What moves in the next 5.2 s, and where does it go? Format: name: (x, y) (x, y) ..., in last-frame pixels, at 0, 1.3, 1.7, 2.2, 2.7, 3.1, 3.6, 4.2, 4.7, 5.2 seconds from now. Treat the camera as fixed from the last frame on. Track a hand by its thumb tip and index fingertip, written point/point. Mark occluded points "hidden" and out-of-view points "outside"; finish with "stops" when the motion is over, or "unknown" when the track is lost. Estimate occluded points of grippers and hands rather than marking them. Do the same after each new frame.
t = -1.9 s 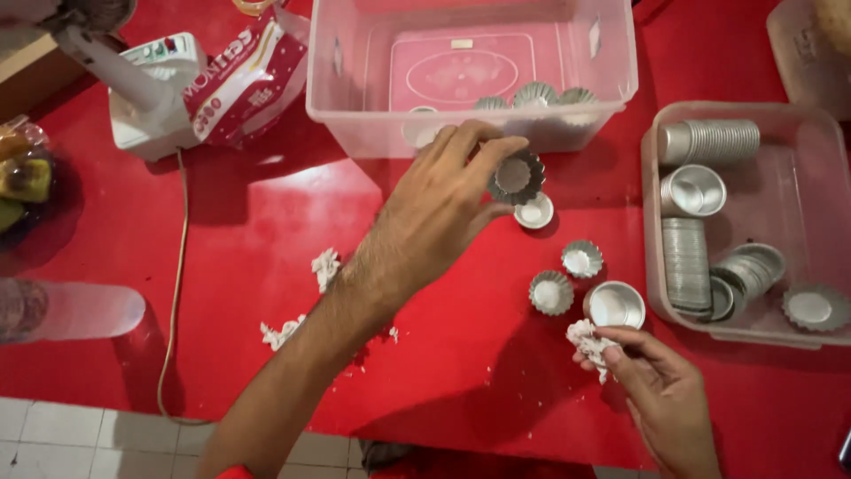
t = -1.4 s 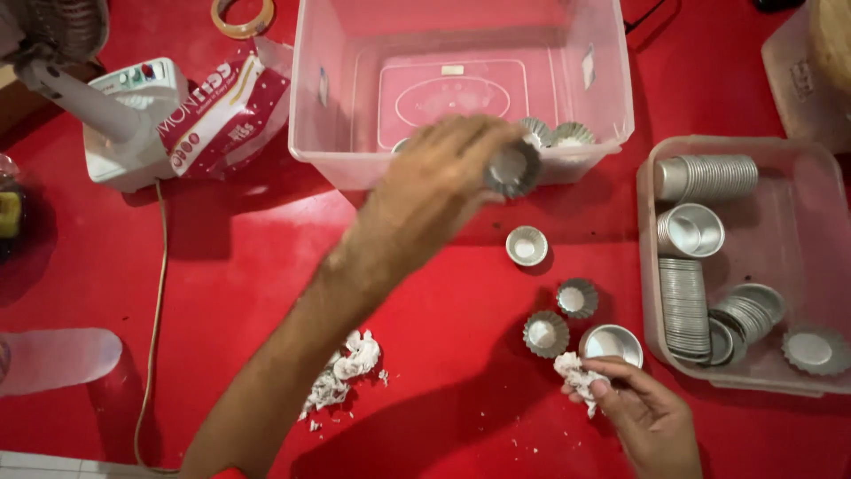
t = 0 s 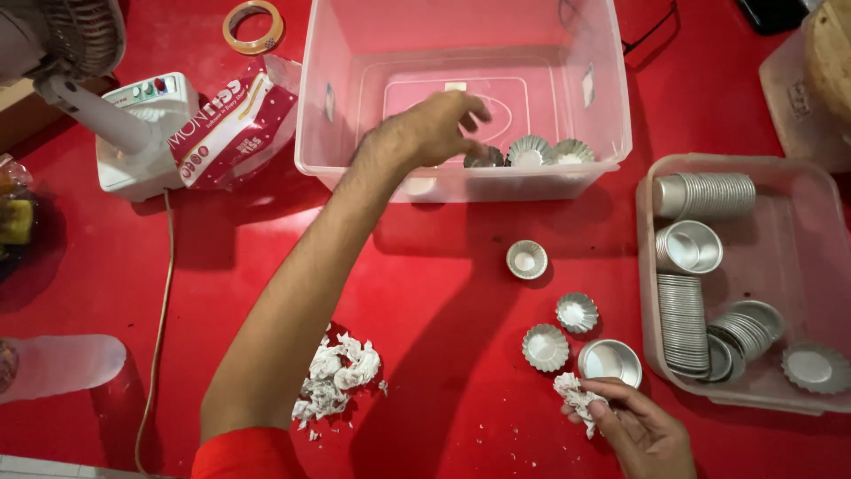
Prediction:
fluted metal tart mold: (545, 347) (531, 428) (512, 451) (514, 463) (507, 464) (477, 441) (431, 415) (454, 438) (451, 444) (449, 450)
crumpled white tissue wad: (577, 399) (554, 439) (528, 450) (522, 456) (510, 464) (549, 444) (530, 435) (482, 449) outside (488, 454)
left hand: (489, 156)/(486, 121) (535, 458)/(534, 409) outside/(515, 427) outside/(526, 444) outside/(522, 469) outside/(487, 412) (429, 435)/(431, 390) (456, 462)/(457, 414) outside/(459, 416) outside/(456, 423)
right hand: (590, 408)/(580, 385) (553, 446)/(560, 431) (526, 460)/(514, 431) (524, 461)/(515, 447) (507, 471)/(500, 455) (557, 460)/(551, 445) (544, 452)/(524, 440) (493, 461)/(486, 451) outside (499, 471)/(480, 459)

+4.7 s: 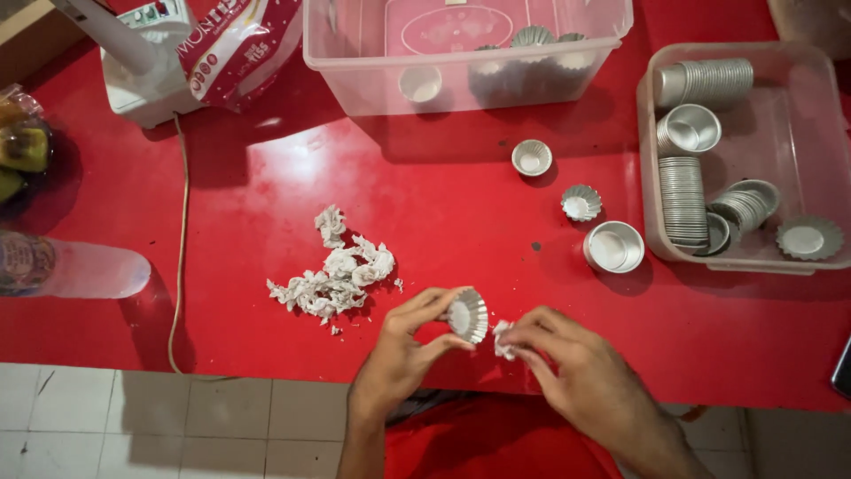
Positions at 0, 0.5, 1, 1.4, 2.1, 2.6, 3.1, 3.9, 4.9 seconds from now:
fluted metal tart mold: (467, 317) (464, 323) (456, 322) (475, 316) (462, 310) (475, 320) (492, 320) (494, 327) (510, 339)
crumpled white tissue wad: (504, 339) (501, 333) (513, 298) (513, 303) (505, 348) (539, 309) (545, 314) (550, 313) (556, 328)
left hand: (476, 349)/(473, 290) (473, 351)/(470, 297) (466, 350)/(454, 293) (484, 341)/(474, 289) (476, 338)/(469, 285) (475, 350)/(487, 291) (492, 346)/(509, 304) (472, 343)/(500, 294) (482, 349)/(519, 309)
right hand: (513, 352)/(498, 345) (512, 346)/(494, 338) (537, 318)/(510, 303) (517, 313)/(511, 301) (521, 357)/(513, 351) (539, 320)/(531, 307) (548, 329)/(555, 299) (557, 315)/(561, 310) (545, 337)/(550, 314)

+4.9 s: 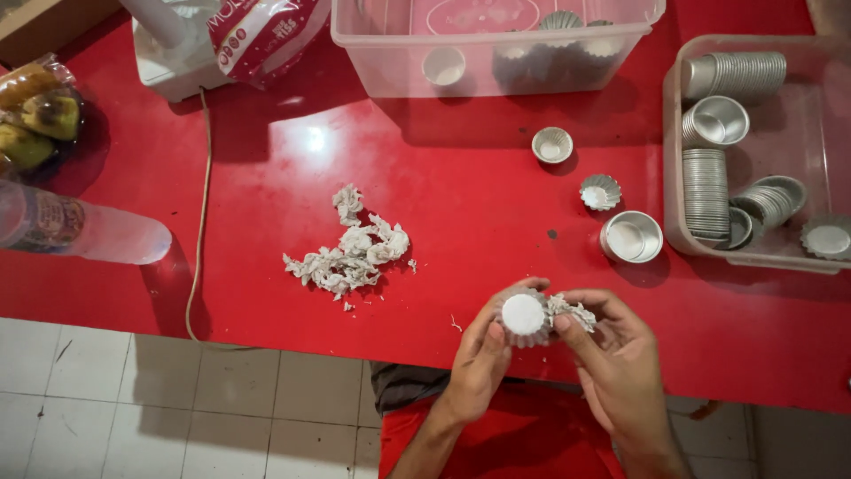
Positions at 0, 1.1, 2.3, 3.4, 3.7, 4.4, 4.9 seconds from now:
fluted metal tart mold: (524, 318) (512, 306) (508, 311) (494, 333) (509, 326) (513, 315) (490, 298)
crumpled white tissue wad: (569, 313) (561, 334) (558, 320) (563, 323) (530, 320) (530, 307) (512, 309)
left hand: (497, 325)/(534, 290) (510, 324)/(510, 282) (506, 338)/(510, 285) (485, 315)/(499, 292) (513, 319)/(518, 297) (513, 334)/(512, 276) (508, 321)/(491, 273)
right hand: (558, 322)/(564, 299) (561, 345)/(545, 334) (558, 328)/(556, 307) (553, 330)/(547, 308) (519, 334)/(514, 298) (542, 327)/(531, 287) (521, 336)/(508, 318)

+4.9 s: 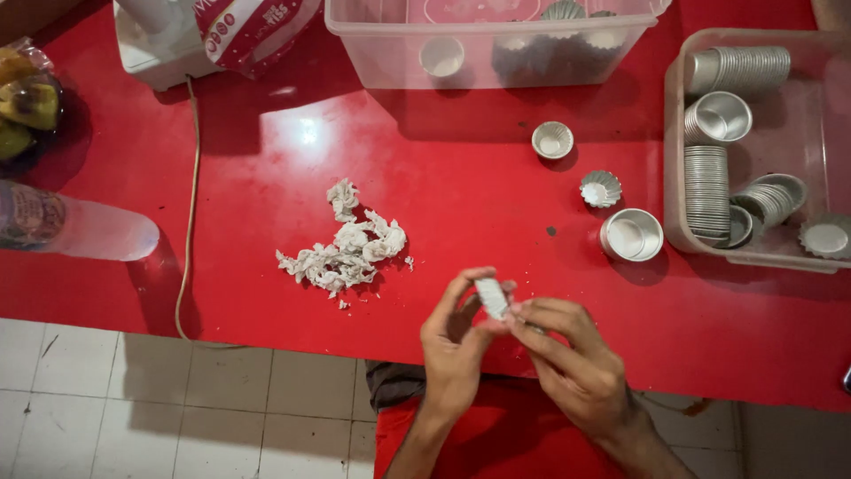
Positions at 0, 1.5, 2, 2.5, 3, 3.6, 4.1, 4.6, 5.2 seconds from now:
fluted metal tart mold: (492, 298) (486, 304) (504, 317) (527, 323) (521, 317) (552, 319) (575, 319) (553, 336) (535, 331)
crumpled white tissue wad: (515, 310) hidden (540, 323) (562, 316) (528, 324) (566, 304) (560, 306) (558, 310) (554, 316)
left hand: (510, 322)/(493, 273) (456, 306)/(485, 271) (476, 320)/(515, 283) (529, 341)/(535, 293) (524, 339)/(525, 292) (537, 341)/(528, 290) (527, 343)/(531, 293) (557, 370)/(563, 314) (545, 373)/(534, 303)
right hand: (523, 337)/(510, 319) (534, 318)/(517, 310) (537, 326)/(540, 311) (548, 308)/(542, 302) (534, 329)/(531, 318) (558, 325)/(559, 306) (572, 325)/(573, 303) (556, 344)/(550, 316) (550, 323)/(550, 310)

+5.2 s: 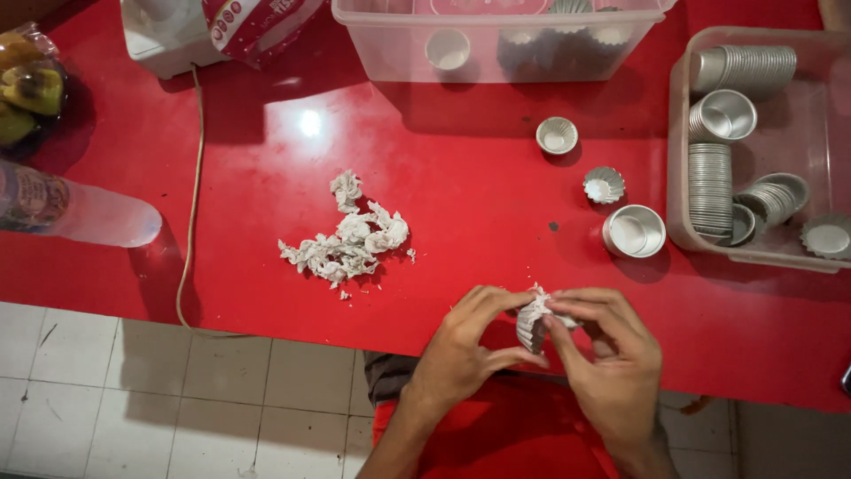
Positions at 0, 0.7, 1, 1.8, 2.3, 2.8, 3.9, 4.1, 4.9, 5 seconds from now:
fluted metal tart mold: (533, 323) (523, 315) (523, 325) (520, 312) (537, 273) (620, 214) outside (611, 11) (602, 40) (603, 40)
crumpled white tissue wad: (553, 309) (556, 329) (553, 323) (546, 309) (602, 302) (622, 295) stops
left hand: (543, 365)/(533, 296) (530, 354)/(513, 294) (539, 358)/(526, 310) (531, 349)/(519, 295) (555, 312)/(555, 240) (632, 250)/(639, 173) outside outside (597, 3)/(604, 8) (598, 4)/(604, 7)
right hand: (548, 316)/(549, 303) (550, 339)/(549, 320) (529, 322)/(528, 324) (561, 322)/(556, 316) (608, 306)/(608, 288) (635, 233)/(641, 226) outside outside (627, 18)/(623, 21) (628, 17)/(623, 21)

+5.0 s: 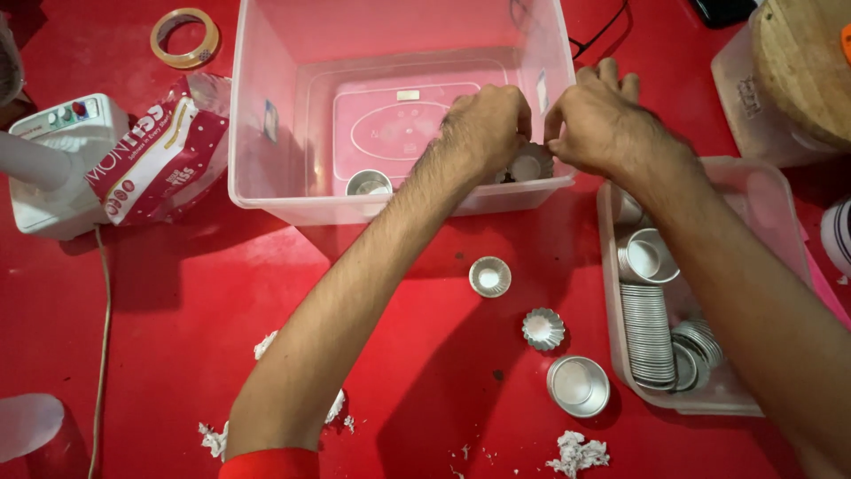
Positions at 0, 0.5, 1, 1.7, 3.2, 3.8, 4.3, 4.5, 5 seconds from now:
fluted metal tart mold: (529, 164) (529, 158) (531, 164) (487, 163) (486, 178) (486, 178) (486, 178) hidden hidden
small fluted metal tart mold: (543, 329) (543, 329) (543, 329) (543, 329) (547, 315) outside outside outside outside
crumpled white tissue wad: (578, 454) (578, 454) (578, 454) (578, 454) (578, 454) (577, 452) (575, 451) (577, 442) (495, 461)
left hand: (518, 139)/(524, 140) (518, 131)/(526, 133) (537, 159)/(518, 142) (504, 155)/(484, 143) (506, 389)/(499, 351) outside outside outside outside
right hand: (550, 146)/(546, 147) (562, 137)/(550, 148) (547, 156)/(543, 156) (524, 155)/(524, 120) (554, 296)/(553, 289) (503, 454)/(499, 451) (578, 474)/(583, 431) (581, 461)/(582, 436) (494, 475)/(517, 431)

